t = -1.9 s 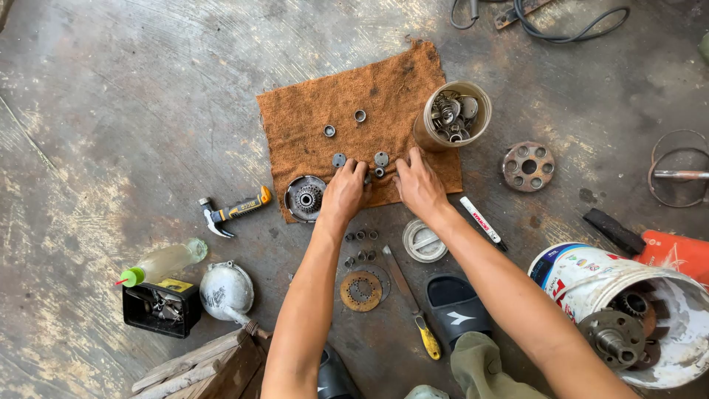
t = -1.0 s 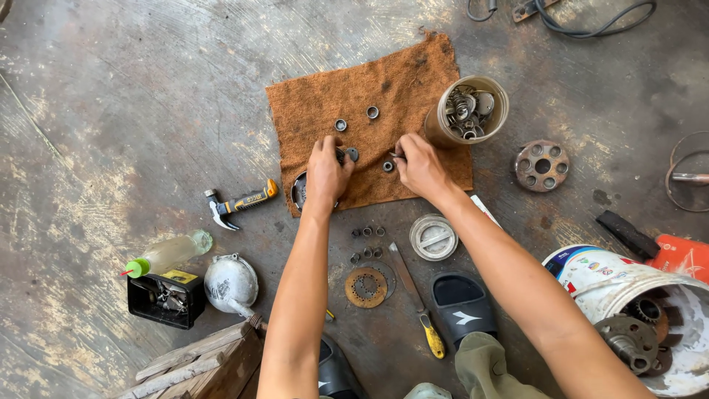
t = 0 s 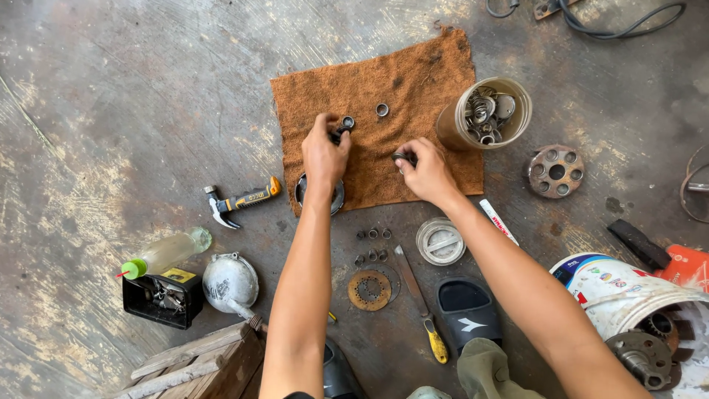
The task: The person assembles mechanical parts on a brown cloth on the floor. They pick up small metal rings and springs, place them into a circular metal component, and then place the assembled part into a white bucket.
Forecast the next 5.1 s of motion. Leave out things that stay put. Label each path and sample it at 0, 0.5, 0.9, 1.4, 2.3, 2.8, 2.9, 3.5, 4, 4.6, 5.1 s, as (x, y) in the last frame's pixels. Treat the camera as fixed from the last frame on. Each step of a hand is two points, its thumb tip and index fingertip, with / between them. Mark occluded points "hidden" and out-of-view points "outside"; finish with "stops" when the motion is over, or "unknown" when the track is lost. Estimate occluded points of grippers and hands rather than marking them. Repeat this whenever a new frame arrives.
round clutch hub with central gear: (318, 194) (318, 194) (318, 194) (318, 194) (318, 194) (318, 194) (318, 194) (325, 189) (331, 172) (336, 161) (335, 162)
small metal ring: (403, 157) (399, 161) (416, 166) (517, 105) hidden hidden hidden hidden hidden hidden hidden
small metal ring: (348, 123) (373, 109) (394, 106) (404, 97) hidden hidden hidden hidden hidden hidden hidden
small metal ring: (382, 110) (387, 105) (398, 106) (410, 92) hidden hidden hidden hidden hidden hidden hidden
left hand: (346, 134)/(336, 118) (379, 117)/(374, 104) (391, 115)/(387, 100) (403, 95)/(394, 84) (398, 82)/(433, 124) (303, 121)/(359, 103) (307, 132)/(378, 121) (340, 221)/(322, 166) (345, 195)/(328, 155) (347, 191)/(351, 171) (402, 209)/(401, 193)
right hand: (400, 163)/(400, 155) (400, 163)/(395, 159) (406, 171)/(409, 164) (505, 108)/(506, 95) (585, 133)/(550, 113) (400, 151)/(403, 110) (352, 200)/(345, 154) (381, 178)/(378, 160) (389, 191)/(383, 178) (400, 223)/(394, 207) (414, 207)/(419, 182)

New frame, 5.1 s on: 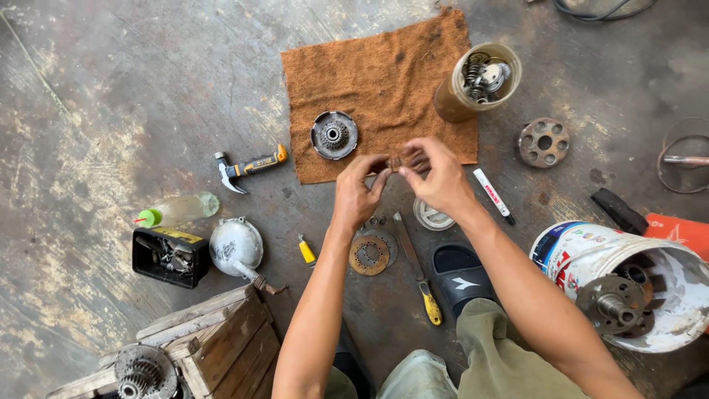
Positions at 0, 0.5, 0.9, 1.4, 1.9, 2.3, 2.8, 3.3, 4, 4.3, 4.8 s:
translucent jar of metal parts: (479, 82) (489, 78) (561, 59) (536, 83) (536, 83) (536, 83) (536, 83) (536, 83) (539, 40) (540, 49) (538, 61)
round white jar lid: (434, 211) (434, 211) (434, 211) (434, 211) (434, 211) (434, 211) (434, 211) (536, 86) (553, 30) (554, 30) (564, 35)
left hand: (389, 171)/(389, 157) (401, 161)/(393, 153) (398, 171)/(393, 159) (374, 183)/(373, 171) (308, 193)/(311, 191) (316, 193)/(321, 188) (330, 182)/(335, 175) (484, 122)/(471, 83) (538, 76)/(524, 15) (546, 79)/(525, 18) (547, 93)/(514, 28)
right hand: (400, 171)/(405, 147) (453, 98)/(527, 54) (521, 74)/(616, 43) (457, 129)/(501, 101) (401, 180)/(387, 166) (434, 157)/(417, 148) (421, 217)/(420, 165) (545, 132)/(539, 42) (549, 69)/outside (537, 49)/(582, 5) (550, 64)/outside

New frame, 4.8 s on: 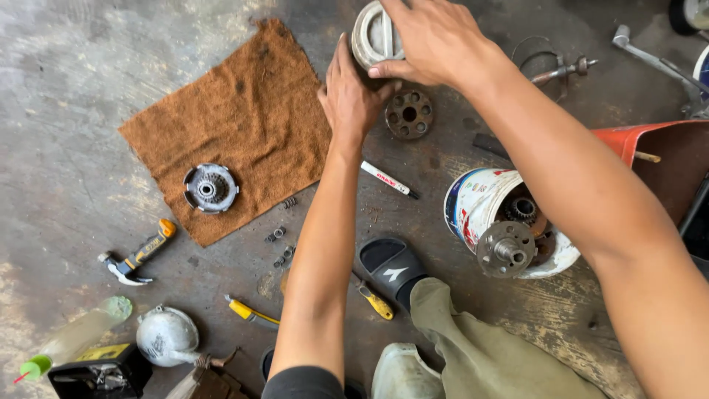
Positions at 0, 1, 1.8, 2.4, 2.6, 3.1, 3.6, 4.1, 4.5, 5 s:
translucent jar of metal parts: (374, 64) (393, 52) stops
round white jar lid: (381, 37) (409, 31) stops
rusty perforated clutch drum: (409, 114) (409, 114) (422, 114) (417, 120) (399, 133) (308, 152) (282, 148) (280, 138) (280, 138) (281, 132)
left hand: (401, 86)/(341, 37) (427, 144)/(413, 124) (334, 130)/(370, 149) (368, 153)/(368, 146) (365, 151)/(355, 144) (275, 168)/(287, 156) (253, 179)/(288, 165) (256, 175)/(276, 166) (280, 166)/(271, 155) (290, 144)/(261, 142)
right hand: (379, 71)/outside (564, 198)/(569, 181) (448, 146)/(447, 86) (424, 154)/(417, 94) (408, 168)/(395, 109) (314, 191)/(285, 125) (254, 173)/(267, 124) (241, 151)/(271, 125) (246, 125)/(279, 126) (258, 117)/(285, 123)

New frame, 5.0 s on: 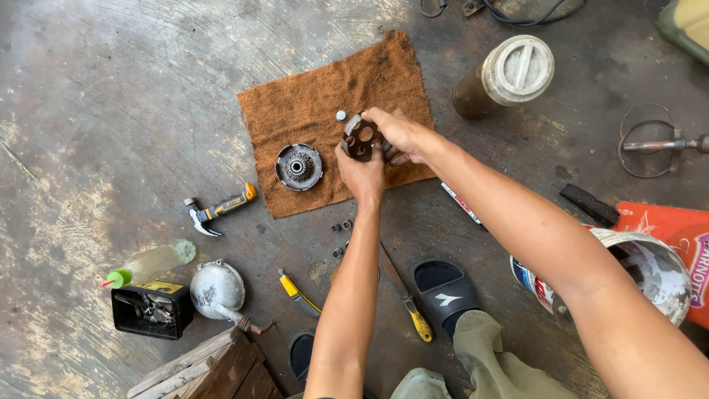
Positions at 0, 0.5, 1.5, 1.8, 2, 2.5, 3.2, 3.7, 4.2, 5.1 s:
rusty perforated clutch drum: (364, 136) (423, 152) (705, 311) outside outside (689, 288) (665, 296) (663, 295) (676, 298) (706, 343)
perforated metal plate with shaft: (565, 310) (565, 310) (562, 287) (547, 269) (547, 261) (572, 249) (631, 289) (625, 299) (643, 309) (627, 283)
left hand: (376, 146)/(350, 139) (416, 178)/(414, 147) (612, 357)/(630, 288) (577, 304)/(559, 285) (571, 293)/(565, 281) (603, 302)/(598, 288) (682, 359)/outside outside outside outside
right hand: (362, 114)/(378, 126) (470, 158)/(459, 157) outside outside outside outside (702, 343)/outside (706, 352)/outside outside outside

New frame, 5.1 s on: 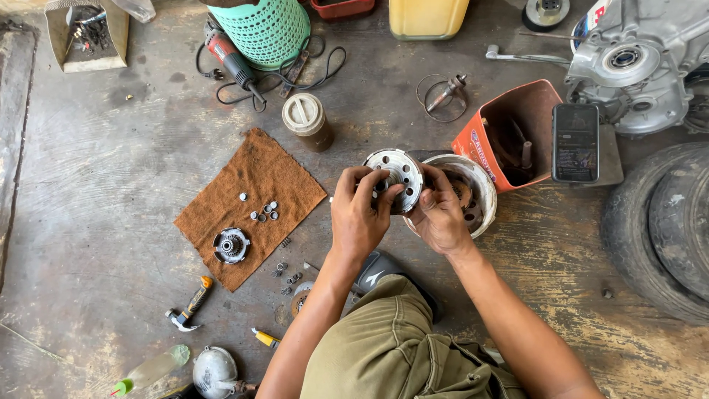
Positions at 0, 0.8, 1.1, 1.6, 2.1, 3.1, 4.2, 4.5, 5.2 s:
rusty perforated clutch drum: (395, 180) (408, 197) (403, 199) (399, 198) (402, 197) (306, 207) (304, 219) stops
perforated metal plate with shaft: (391, 183) (393, 196) (390, 200) (384, 198) (387, 198) (308, 210) (310, 220) stops
left hand: (402, 184)/(386, 174) (389, 201)/(386, 189) (385, 203)/(384, 193) (377, 200)/(376, 189) (383, 202)/(381, 191) (287, 224)/(299, 194) (276, 230)/(289, 188) (279, 229)/(291, 189) (278, 226)/(296, 188)
right hand: (425, 192)/(418, 168) (394, 239)/(401, 159) (391, 251)/(401, 166) (388, 247)/(402, 167) (394, 242)/(401, 163) (313, 228)/(304, 203) (308, 234)/(301, 214) (310, 232)/(302, 213) (311, 234)/(304, 220)

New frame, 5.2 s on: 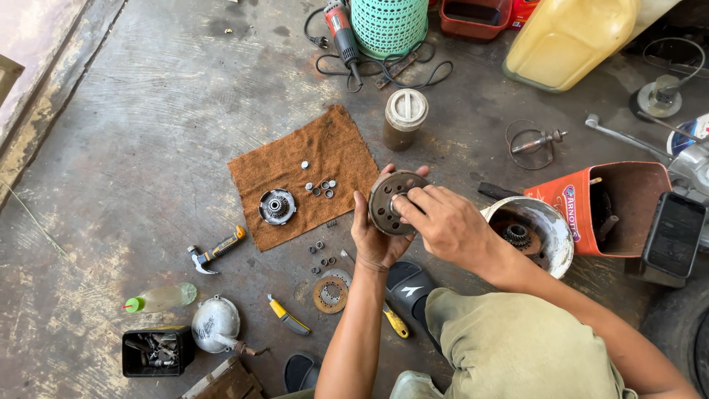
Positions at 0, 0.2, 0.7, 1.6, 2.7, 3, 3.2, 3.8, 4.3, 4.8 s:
rusty perforated clutch drum: (394, 201) (393, 203) (395, 203) (396, 189) (402, 204) (396, 194) (357, 193) (377, 203) stops
perforated metal plate with shaft: (399, 203) (397, 206) (398, 206) (411, 190) (415, 202) (411, 195) (450, 166) (390, 203) stops
left hand: (355, 195)/(389, 166) (354, 198)/(385, 169) (353, 203)/(384, 169) (407, 195)/(389, 164) (445, 243)/(398, 168) (414, 229)/(390, 156) (309, 197)/(337, 155) (348, 192)/(378, 161) stops
right hand: (402, 214)/(398, 199) (401, 217)/(396, 200) (401, 218)/(400, 198) (420, 199)/(413, 204) (417, 205)/(417, 199) (414, 202)/(415, 193) (458, 168)/(454, 156) (394, 211)/(391, 194) stops

